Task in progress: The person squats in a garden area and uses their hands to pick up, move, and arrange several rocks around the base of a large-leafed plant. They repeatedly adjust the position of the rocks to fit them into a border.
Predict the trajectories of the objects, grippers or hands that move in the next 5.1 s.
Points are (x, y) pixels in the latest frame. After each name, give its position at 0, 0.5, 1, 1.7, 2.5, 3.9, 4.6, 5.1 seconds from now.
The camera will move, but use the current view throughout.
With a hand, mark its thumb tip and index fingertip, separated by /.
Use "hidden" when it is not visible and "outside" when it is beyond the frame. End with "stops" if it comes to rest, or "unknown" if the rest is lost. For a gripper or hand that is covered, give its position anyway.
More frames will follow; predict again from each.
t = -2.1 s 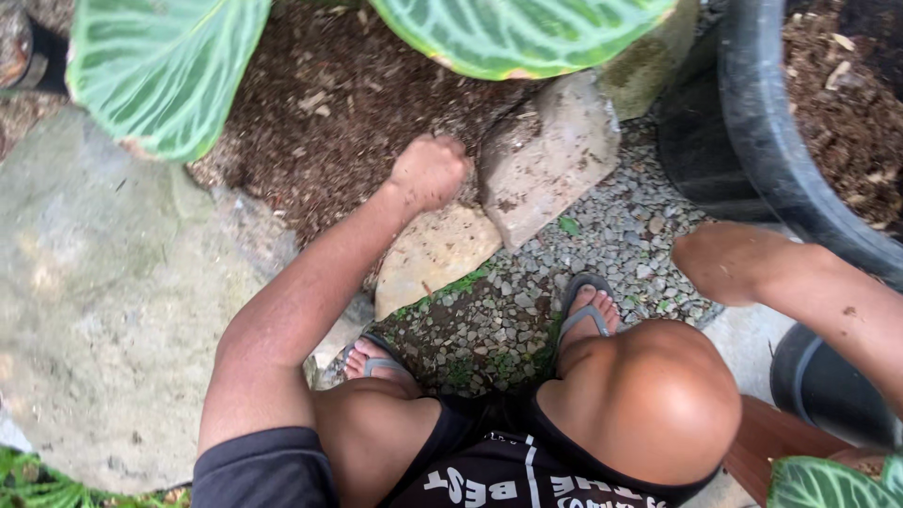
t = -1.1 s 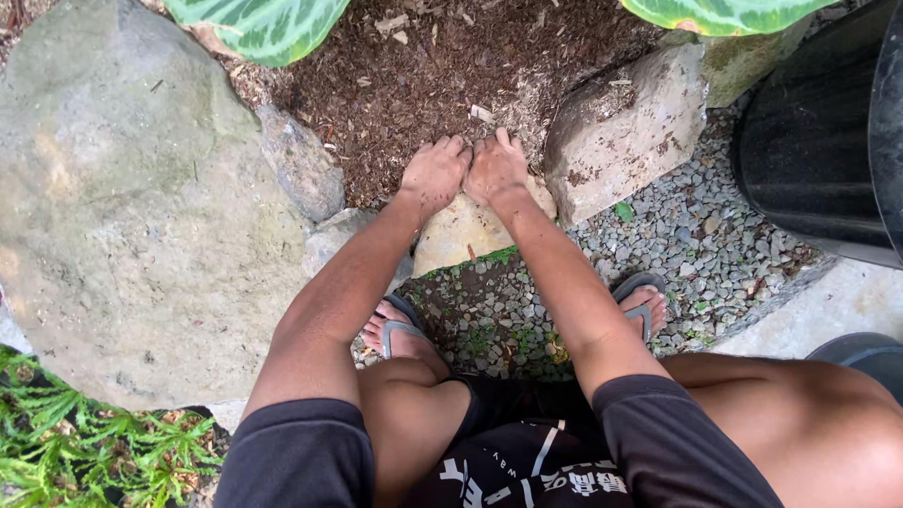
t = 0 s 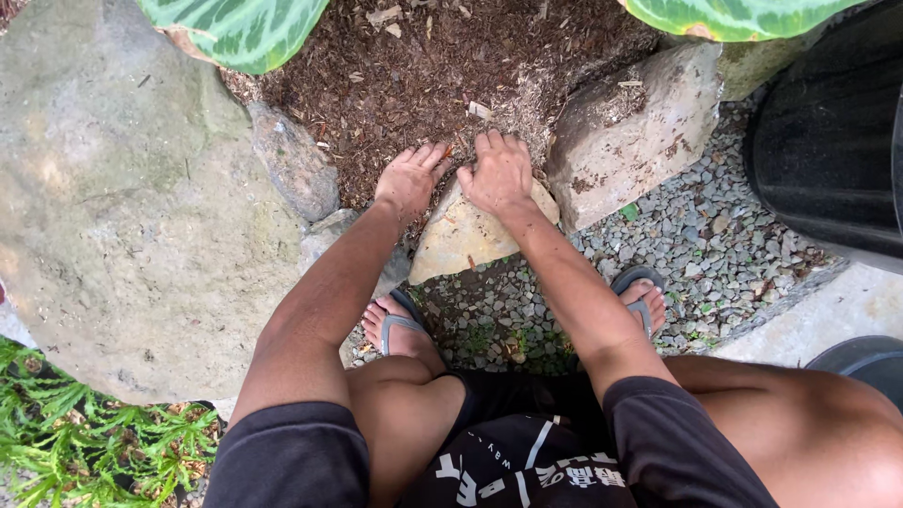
tan and brown flat rock: (476, 230) (476, 230) (476, 230) (473, 217) (489, 219) (488, 218) (489, 225) (489, 216)
left hand: (427, 181)/(450, 156) (424, 182)/(450, 155) (432, 175)/(445, 156) (442, 175)/(444, 155) (428, 189)/(400, 212) (435, 230)/(454, 256) (431, 259)/(455, 253) (435, 255)/(459, 248)
right hand: (469, 169)/(485, 153) (474, 174)/(483, 143) (460, 164)/(483, 143) (459, 161)/(493, 168) (459, 163)/(487, 174) (458, 181)/(482, 140) (471, 200)/(490, 154) (483, 237)/(499, 164)

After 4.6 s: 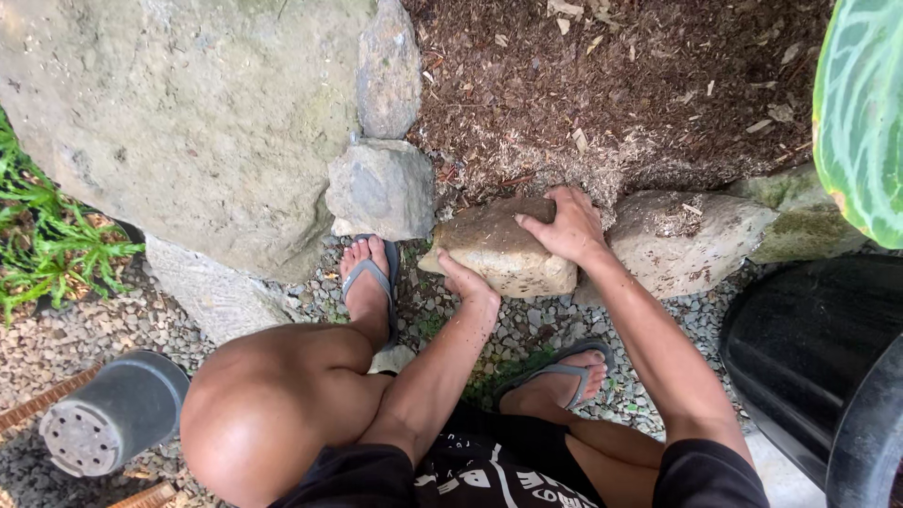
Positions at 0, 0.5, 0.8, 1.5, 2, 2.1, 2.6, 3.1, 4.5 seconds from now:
tan and brown flat rock: (504, 250) (507, 242) (507, 240) (504, 246) (494, 250) (495, 251) (490, 252) (481, 250) (520, 252)
left hand: (439, 248)/(454, 253) (439, 244)/(457, 250) (446, 228)/(416, 230) (437, 217)/(415, 214) (417, 247)/(394, 264) (430, 239)/(416, 244) (464, 204)/(460, 195) (420, 227)/(418, 229) (518, 307)/(560, 218)
right hand: (514, 222)/(549, 195) (505, 260)/(551, 208) (511, 280)/(540, 192) (515, 306)/(520, 209) (512, 307)/(517, 212) (510, 306)/(517, 213) (506, 308)/(512, 215) (502, 306)/(508, 217) (555, 277)/(523, 250)

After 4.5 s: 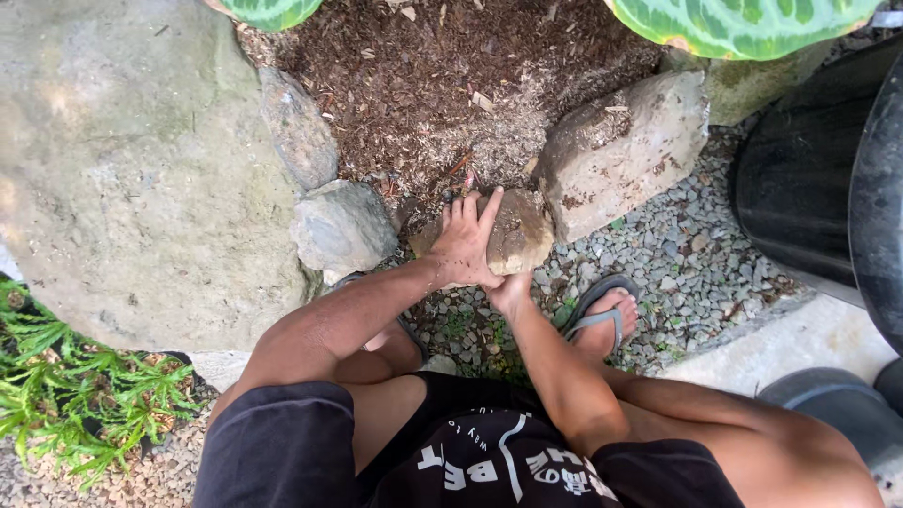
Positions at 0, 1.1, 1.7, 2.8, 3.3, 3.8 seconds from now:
tan and brown flat rock: (490, 231) (483, 235) (481, 233) (486, 242) (474, 242) (471, 236)
left hand: (501, 285)/(496, 187) (500, 275)/(493, 178) (502, 279)/(479, 185) (421, 255)/(437, 245) (417, 255)/(413, 278) (411, 246)/(407, 270)
right hand: (532, 238)/(495, 226) (518, 233)/(492, 225) (554, 303)/(555, 301) (503, 286)/(443, 218) (509, 285)/(451, 214) (503, 287)/(452, 203)

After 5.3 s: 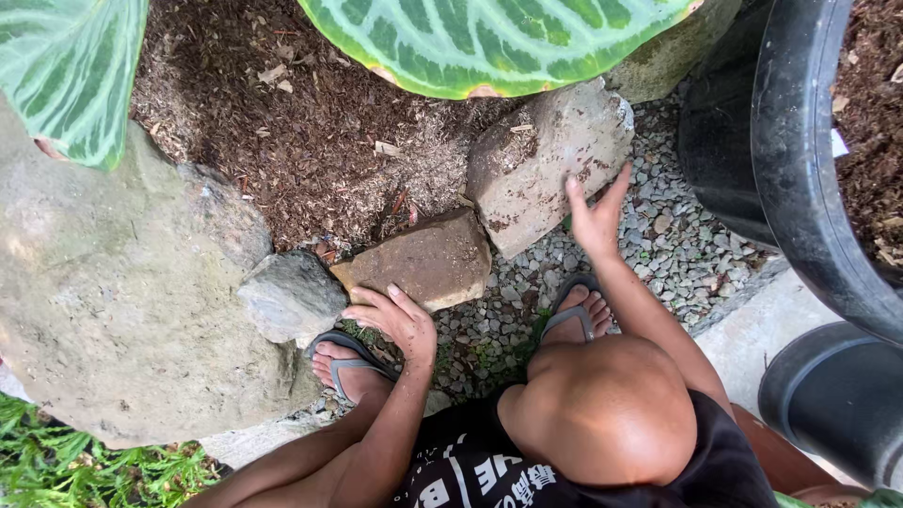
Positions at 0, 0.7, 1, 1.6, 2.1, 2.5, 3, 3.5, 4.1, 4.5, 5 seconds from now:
tan and brown flat rock: (420, 264) (415, 272) (414, 270) (410, 267) (411, 267) (412, 265) (411, 265) (413, 260) (436, 261) (437, 256) (424, 238)
large gray-brown angular rock: (550, 162) (554, 166) (551, 170) (548, 178) (575, 193) (589, 207) (607, 233) stops
left hand: (392, 290)/(352, 292) (503, 293)/(476, 208) (493, 282)/(477, 222) (496, 274)/(480, 220) (496, 272)/(483, 218) (497, 274)/(480, 202) (499, 277)/(480, 207) (502, 286)/(482, 206) (464, 310)/(446, 219) (440, 310)/(437, 223) (438, 292)/(407, 200)
right hand: (571, 184)/(629, 165) (511, 143)/(522, 92) (539, 110)/(560, 93) (575, 144)/(586, 121) (627, 194)/(640, 179) (650, 223)/(656, 215) (680, 274)/(681, 267) (555, 276)/(535, 201) (514, 268)/(500, 259) (508, 225)/(487, 223) (467, 193)/(499, 208)

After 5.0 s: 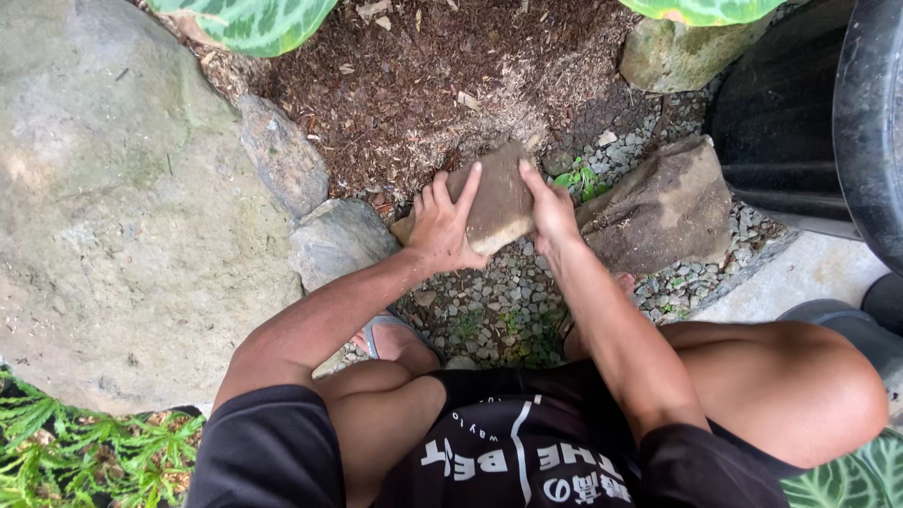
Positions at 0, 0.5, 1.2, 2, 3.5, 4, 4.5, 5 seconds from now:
tan and brown flat rock: (476, 206) (474, 187) (462, 176) (460, 170) (459, 179) (458, 177) (448, 182) (433, 166)
left hand: (485, 261)/(475, 161) (487, 247)/(470, 143) (469, 236)/(466, 136) (478, 231)/(457, 143) (382, 285)/(373, 231) (436, 245)/(411, 156) (422, 251)/(404, 159) (408, 244)/(402, 151)
right hand: (528, 163)/(543, 185) (517, 136)/(539, 160) (527, 143)/(519, 160) (521, 131)/(529, 151) (532, 123)/(526, 143) (528, 127)/(528, 146) (511, 123)/(501, 142) (505, 115)/(485, 142)

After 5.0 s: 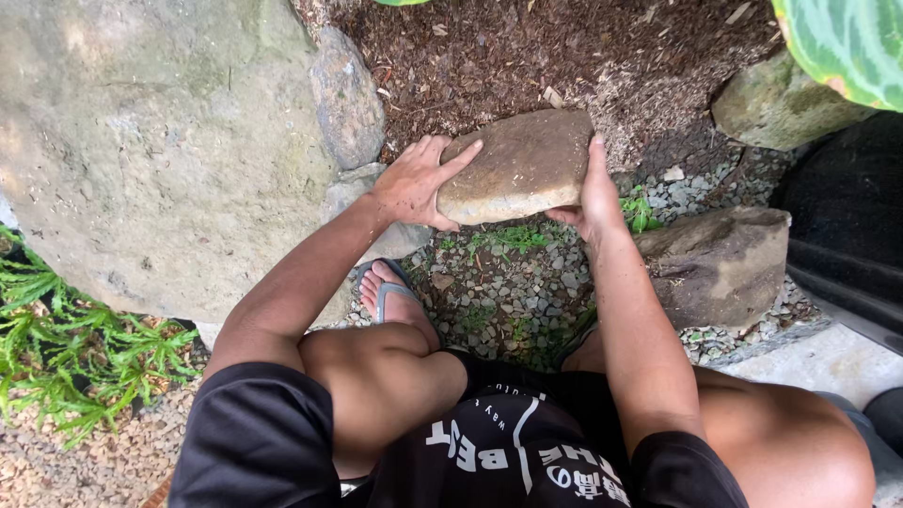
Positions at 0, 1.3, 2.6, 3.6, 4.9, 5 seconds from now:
left hand: (454, 236)/(479, 143) (428, 268)/(406, 185) (463, 240)/(442, 147) (480, 180)/(439, 93) (480, 241)/(477, 140) (480, 243)/(478, 143)
right hand: (598, 138)/(561, 155) (505, 179)/(538, 138) (522, 226)/(571, 134) (528, 231)/(577, 135) (563, 168)/(589, 179) (564, 167)/(586, 181)

